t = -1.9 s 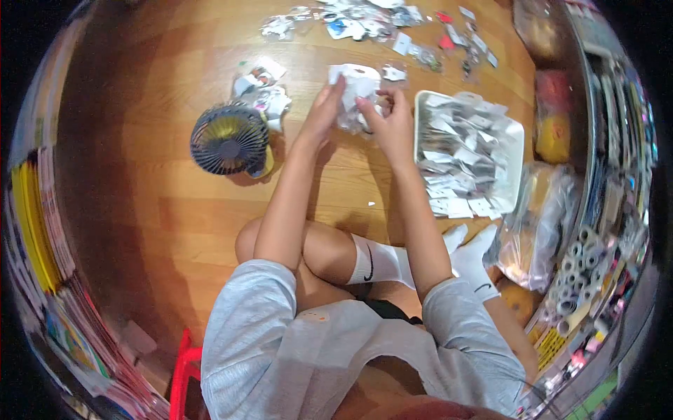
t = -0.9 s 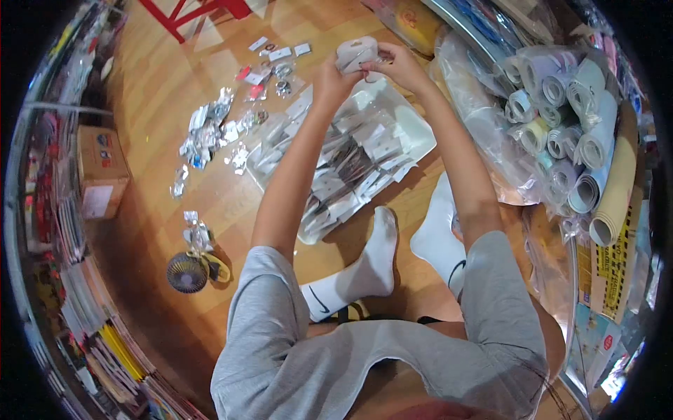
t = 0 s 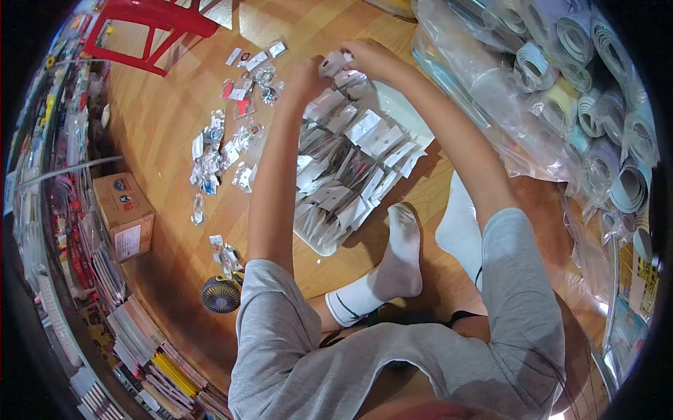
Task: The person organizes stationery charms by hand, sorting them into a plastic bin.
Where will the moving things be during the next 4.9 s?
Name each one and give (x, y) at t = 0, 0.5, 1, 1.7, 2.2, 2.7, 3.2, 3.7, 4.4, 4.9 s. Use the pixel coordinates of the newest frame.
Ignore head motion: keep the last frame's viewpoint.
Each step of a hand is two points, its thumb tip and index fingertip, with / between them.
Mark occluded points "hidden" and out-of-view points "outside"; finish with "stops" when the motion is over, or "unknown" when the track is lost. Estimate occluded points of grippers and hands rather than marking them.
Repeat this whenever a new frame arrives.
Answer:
stack of white-carded charm packets: (334, 63) (346, 72) (328, 71) hidden hidden hidden hidden hidden hidden hidden
bunch of clear-bagged charms: hidden hidden hidden hidden (227, 236) (229, 239) (234, 236) (225, 242) (226, 240) (218, 249)
left hand: (334, 76)/(322, 58) (338, 76)/(326, 62) (271, 103)/(262, 97) (236, 231)/(235, 227) (221, 236)/(225, 224) (219, 240)/(224, 230) (224, 235)/(226, 226) (213, 241)/(216, 229) (214, 241)/(219, 231) (210, 246)/(216, 232)
right hand: (346, 68)/(337, 59) (363, 85)/(365, 84) (345, 90)/(352, 83) (224, 188)/(228, 179) (221, 225)/(224, 221) (210, 216)/(206, 207) (204, 198)/(205, 191) (222, 236)/(224, 233) (206, 170)/(197, 161) (223, 254)/(217, 248)

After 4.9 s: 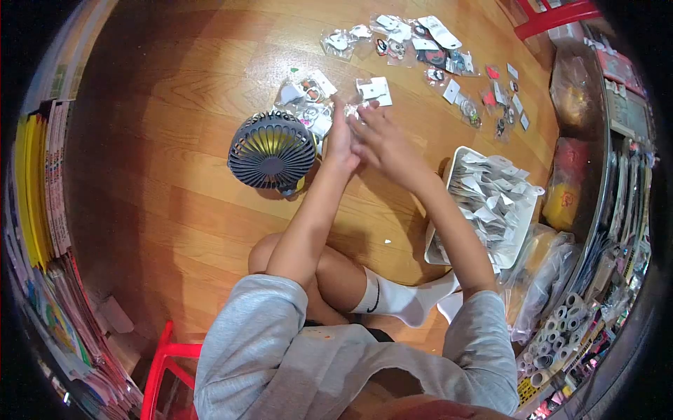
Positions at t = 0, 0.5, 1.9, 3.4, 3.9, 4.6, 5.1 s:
bunch of clear-bagged charms: (352, 113) (358, 116) (367, 124) (375, 115) (387, 124) (506, 259) (559, 222)
left hand: (349, 98)/(368, 98) (357, 102)/(352, 98) (363, 104)/(363, 98) (378, 126)/(365, 107) (387, 136)/(382, 116) (500, 271)/(503, 249) (556, 232)/(557, 222)
right hand: (366, 135)/(362, 117) (369, 92)/(388, 88) (392, 114)/(391, 98) (389, 123)/(393, 97) (400, 138)/(401, 108) (511, 272)/(516, 250) (536, 227)/(538, 218)

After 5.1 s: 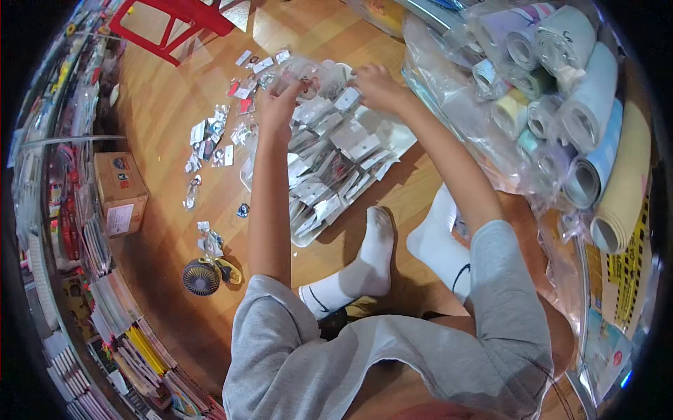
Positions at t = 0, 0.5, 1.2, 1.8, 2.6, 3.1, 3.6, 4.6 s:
bunch of clear-bagged charms: (296, 80) (329, 81) (353, 91) (356, 104) (354, 101) hidden hidden hidden
left hand: (310, 85)/(307, 75) (338, 93)/(325, 82) (355, 109)/(345, 92) (344, 98)/(341, 86) (343, 97)/(347, 84) (305, 145)/(307, 134) (226, 224)/(225, 220) (208, 232)/(214, 224)
right hand: (351, 88)/(345, 81) (355, 89)/(349, 84) (347, 80)/(345, 80) (370, 112)/(373, 114) (364, 107)/(368, 106) (354, 114)/(364, 118) (225, 161)/(232, 156) (224, 181)/(225, 175)

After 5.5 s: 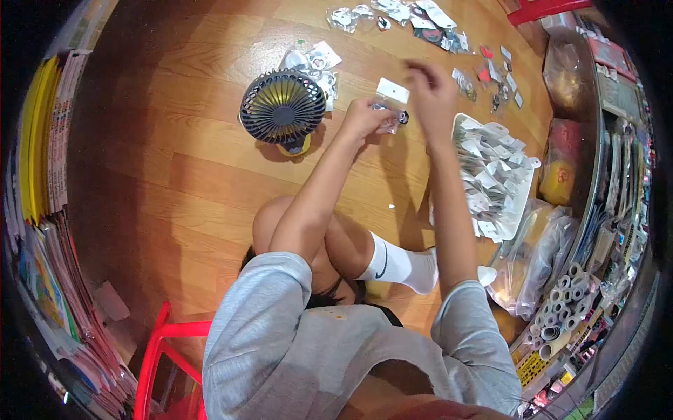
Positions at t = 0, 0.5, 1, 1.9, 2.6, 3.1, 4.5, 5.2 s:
stack of ring-holder packets with white headers: (388, 105) (384, 102) (388, 101) (385, 111) (386, 99) (403, 108) (412, 127) (413, 130)
left hand: (394, 108)/(394, 101) (382, 102)/(380, 99) (385, 98)/(395, 98) (394, 113)/(383, 106) (391, 112)/(393, 104) (399, 107)/(399, 100) (415, 118)/(415, 120) (415, 131)/(410, 120)
right hand: (405, 73)/(399, 66) (335, 85)/(337, 88) (450, 127)/(437, 113) (312, 90)/(329, 83) (390, 87)/(392, 85) (408, 130)/(419, 116) (424, 124)/(424, 131) (432, 122)/(430, 125)

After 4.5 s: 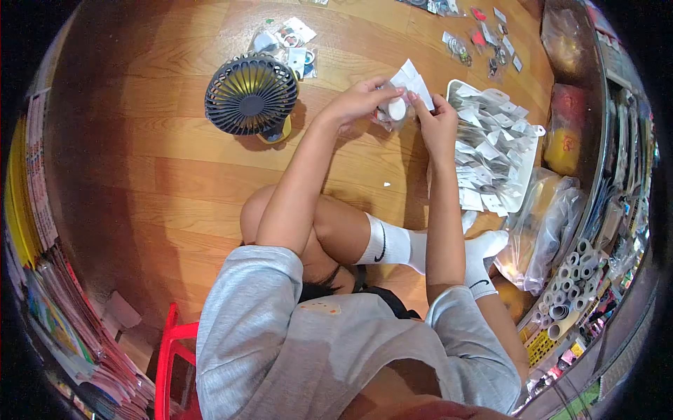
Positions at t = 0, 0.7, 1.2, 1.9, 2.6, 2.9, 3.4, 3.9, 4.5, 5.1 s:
stack of ring-holder packets with white headers: (401, 99) (402, 102) (390, 88) (396, 117) (377, 80) (362, 89) (348, 76) (384, 106) (358, 95) (351, 74)
left hand: (403, 89)/(404, 91) (404, 103)/(398, 91) (388, 77)/(396, 80) (405, 99)/(412, 98) (378, 69)/(389, 67) (344, 66)/(360, 66) (340, 58)/(357, 63) (376, 58)/(404, 86) (367, 75)/(368, 75) (344, 50)/(358, 55)
right hand: (414, 94)/(415, 102) (423, 92)/(420, 95) (418, 114)/(418, 109) (412, 98)/(417, 78) (397, 53)/(402, 45) (299, 63)/(312, 59) (394, 54)/(391, 44) (394, 80)/(389, 73) (313, 22)/(328, 17) (381, 56)/(384, 52)

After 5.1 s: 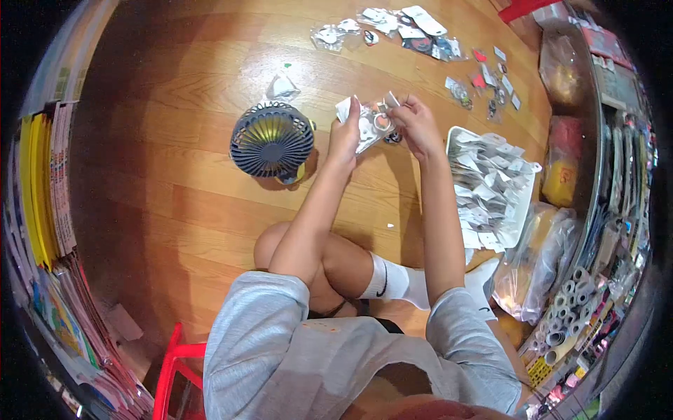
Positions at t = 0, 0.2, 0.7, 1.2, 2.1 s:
stack of ring-holder packets with white headers: (361, 124) (365, 124) (381, 131) (392, 159) (361, 158)
left hand: (355, 101)/(368, 105) (371, 104)/(378, 106) (389, 122)/(388, 114) (398, 125)/(410, 143) (376, 118)/(381, 120)
right hand: (388, 108)/(391, 104) (397, 124)/(404, 106) (424, 134)/(424, 122) (407, 157)/(405, 152) (291, 94)/(281, 81)

